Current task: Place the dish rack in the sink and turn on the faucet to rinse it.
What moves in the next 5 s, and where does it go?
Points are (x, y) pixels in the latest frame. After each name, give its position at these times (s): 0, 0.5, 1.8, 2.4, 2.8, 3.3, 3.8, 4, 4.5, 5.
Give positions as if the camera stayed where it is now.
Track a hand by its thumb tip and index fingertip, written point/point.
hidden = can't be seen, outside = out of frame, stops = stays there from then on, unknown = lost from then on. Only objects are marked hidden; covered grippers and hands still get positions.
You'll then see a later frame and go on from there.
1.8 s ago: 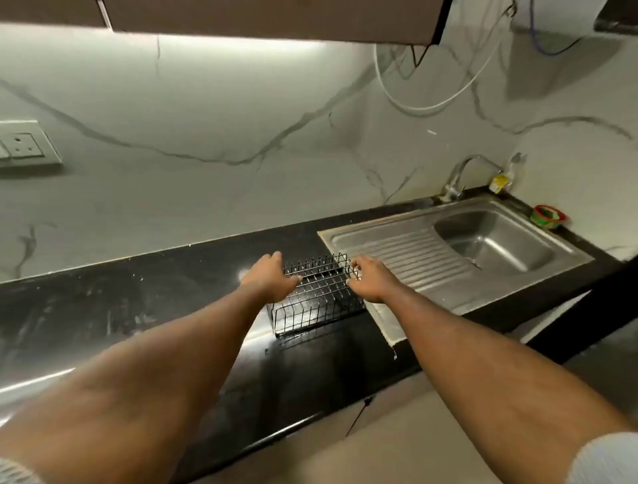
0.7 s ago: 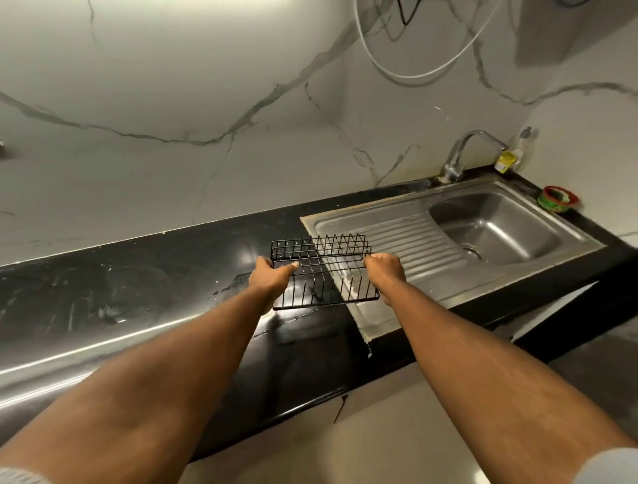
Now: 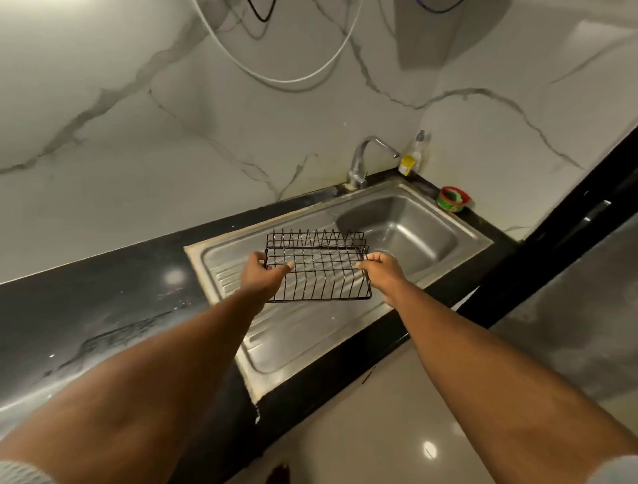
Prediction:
black wire dish rack: (317, 265) (373, 232) (389, 227) (380, 239) (385, 233) (385, 233) (385, 233) (385, 233) (385, 233) (381, 241)
left hand: (293, 263)/(267, 256) (354, 230)/(328, 228) (380, 232)/(356, 231) (374, 250)/(351, 249) (370, 233)/(349, 233) (353, 200)/(346, 204) (349, 205)/(345, 209) (351, 204)/(346, 209) (364, 215)/(359, 219) (374, 245)/(352, 258)
right hand: (358, 266)/(363, 262) (406, 233)/(409, 230) (408, 228)/(412, 224) (398, 238)/(401, 234) (394, 217)/(396, 214) (367, 179)/(364, 184) (353, 181)/(356, 189) (352, 182)/(355, 185) (382, 207)/(385, 208) (394, 234)/(399, 237)

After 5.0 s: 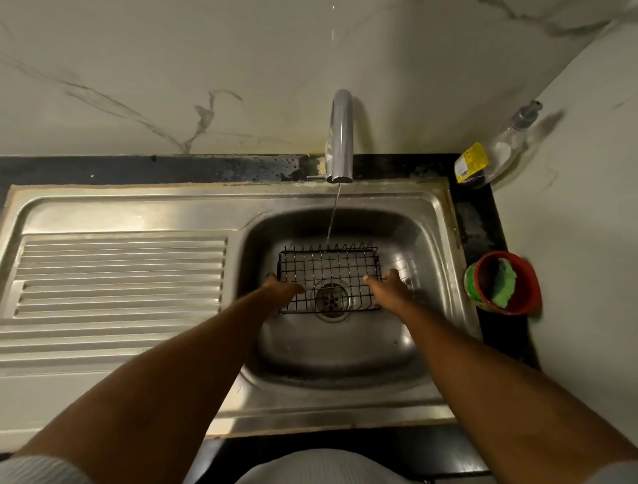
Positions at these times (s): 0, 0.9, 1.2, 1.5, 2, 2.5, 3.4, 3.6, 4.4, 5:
black wire dish rack: (330, 279) (349, 241) (349, 242) (323, 242) (312, 251) (324, 255) (337, 254) (348, 233) (343, 287) (336, 247)
left hand: (305, 285)/(275, 280) (317, 217)/(291, 230) (307, 209)/(288, 227) (278, 206)/(269, 234) (273, 215)/(260, 237) (287, 208)/(270, 231) (298, 249)/(305, 255) (301, 241)/(317, 259) (274, 242)/(298, 246) (260, 201)/(289, 235)
right hand: (363, 275)/(380, 277) (391, 198)/(407, 217) (389, 194)/(415, 211) (346, 199)/(386, 181) (325, 232)/(324, 202) (310, 223)/(329, 211) (339, 259)/(335, 207) (319, 258)/(316, 199) (373, 219)/(382, 239) (376, 200)/(381, 218)

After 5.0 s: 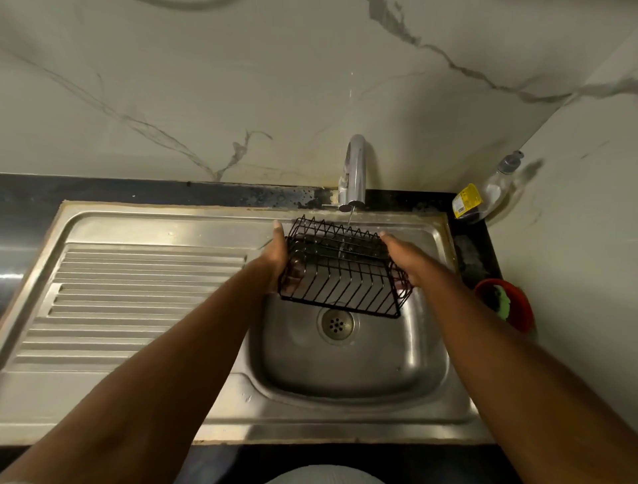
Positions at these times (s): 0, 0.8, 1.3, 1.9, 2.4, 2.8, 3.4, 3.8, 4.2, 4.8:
black wire dish rack: (345, 266) (357, 255) (345, 259) (342, 260) (351, 254) (342, 259) (332, 273) (332, 269) (330, 282) (327, 267)
left hand: (280, 223)/(303, 254) (284, 233)/(317, 242) (287, 233)/(303, 248) (285, 237)/(292, 252) (283, 232)/(316, 243) (293, 216)/(306, 240) (318, 206)/(320, 242) (315, 210)/(316, 251) (311, 237)/(311, 252) (286, 220)/(294, 234)
right hand: (382, 228)/(386, 245) (287, 242)/(307, 209) (350, 216)/(376, 200) (372, 211)/(398, 196) (316, 225)/(351, 203) (389, 218)/(392, 222) (324, 219)/(345, 219) (364, 228)/(380, 240) (307, 221)/(326, 222) (357, 219)/(359, 235)

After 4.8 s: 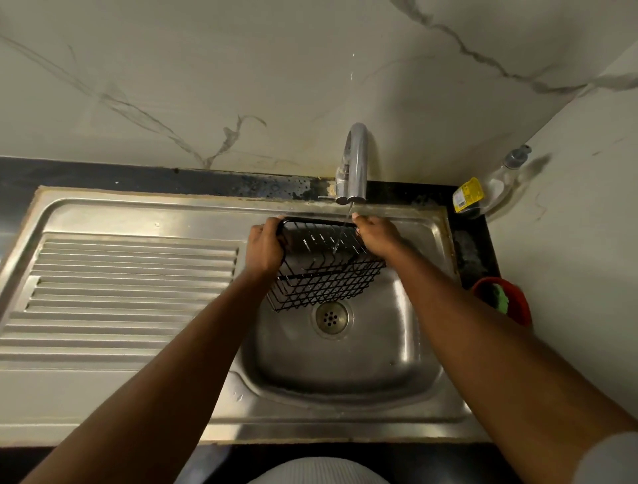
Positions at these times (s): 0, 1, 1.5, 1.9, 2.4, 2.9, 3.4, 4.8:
black wire dish rack: (323, 262) (331, 261) (331, 275) (328, 285) (329, 272) (332, 272) (323, 277) (330, 261)
left hand: (280, 214)/(288, 229) (340, 231)/(328, 235) (328, 226)/(329, 243) (326, 227)/(328, 248) (315, 228)/(310, 259) (307, 218)/(319, 248) (298, 210)/(313, 234) (283, 229)/(294, 234)
right hand: (355, 213)/(357, 228) (344, 210)/(355, 222) (339, 217)/(346, 218) (335, 216)/(350, 210) (347, 206)/(344, 222) (329, 205)/(342, 218) (311, 235)/(320, 209) (356, 204)/(336, 226)

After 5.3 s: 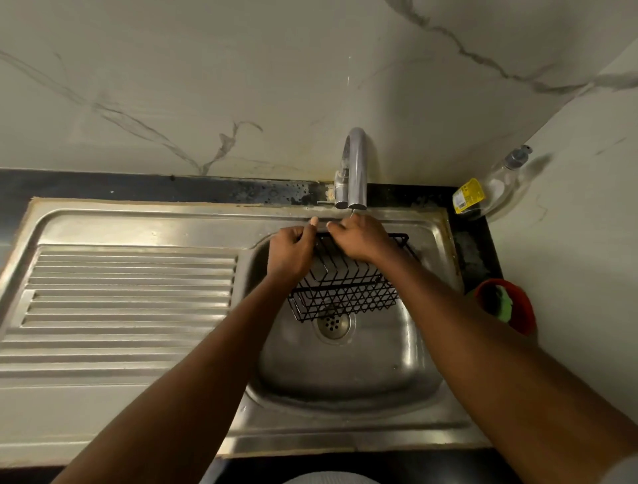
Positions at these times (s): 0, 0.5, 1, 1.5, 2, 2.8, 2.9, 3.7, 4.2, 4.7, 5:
black wire dish rack: (346, 276) (334, 270) (326, 274) (319, 269) (321, 267) (335, 274) (334, 276) (322, 293) (319, 281) (316, 272) (314, 271)
left hand: (316, 219)/(315, 247) (287, 200)/(298, 234) (278, 210)/(286, 238) (270, 209)/(274, 239) (265, 221)/(270, 245) (310, 246)/(314, 255) (302, 244)/(312, 261) (322, 230)/(323, 253) (312, 229)/(306, 243) (306, 218)/(296, 258) (277, 219)/(293, 253)
right hand: (329, 220)/(340, 243) (316, 224)/(318, 209) (345, 229)/(369, 222) (339, 221)/(362, 210) (360, 215)/(355, 222) (332, 207)/(343, 222) (327, 206)/(343, 220) (328, 235)/(341, 203) (340, 211)/(339, 217) (340, 204)/(345, 218) (307, 187)/(320, 197)

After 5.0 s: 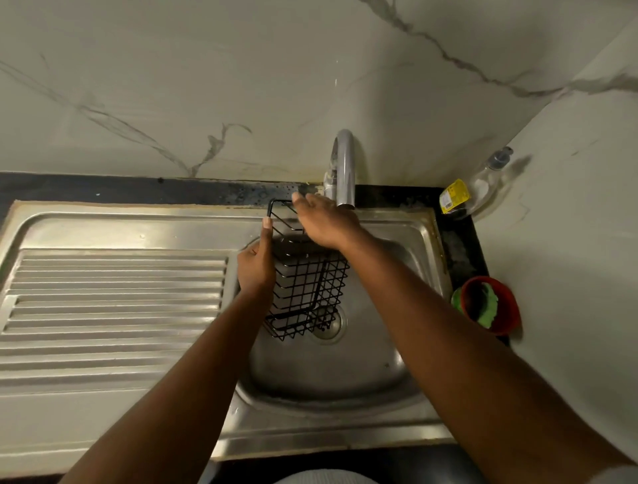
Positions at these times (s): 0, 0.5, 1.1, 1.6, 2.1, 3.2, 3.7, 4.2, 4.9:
black wire dish rack: (304, 271) (305, 271) (288, 255) (290, 250) (309, 254) (278, 232) (293, 241) (320, 268) (324, 257)
left hand: (266, 220)/(284, 253) (258, 229)/(282, 246) (236, 241)/(270, 250) (237, 233)/(273, 249) (256, 226)/(289, 242) (218, 246)/(260, 248) (220, 250)/(264, 250) (265, 237)/(294, 255) (271, 231)/(280, 235)
right hand: (296, 188)/(309, 198) (332, 195)/(322, 199) (329, 227)/(322, 242) (303, 204)/(321, 189) (283, 258)/(289, 211) (343, 243)/(328, 258) (365, 232)/(354, 245) (380, 235)/(369, 237) (356, 247)/(348, 241)

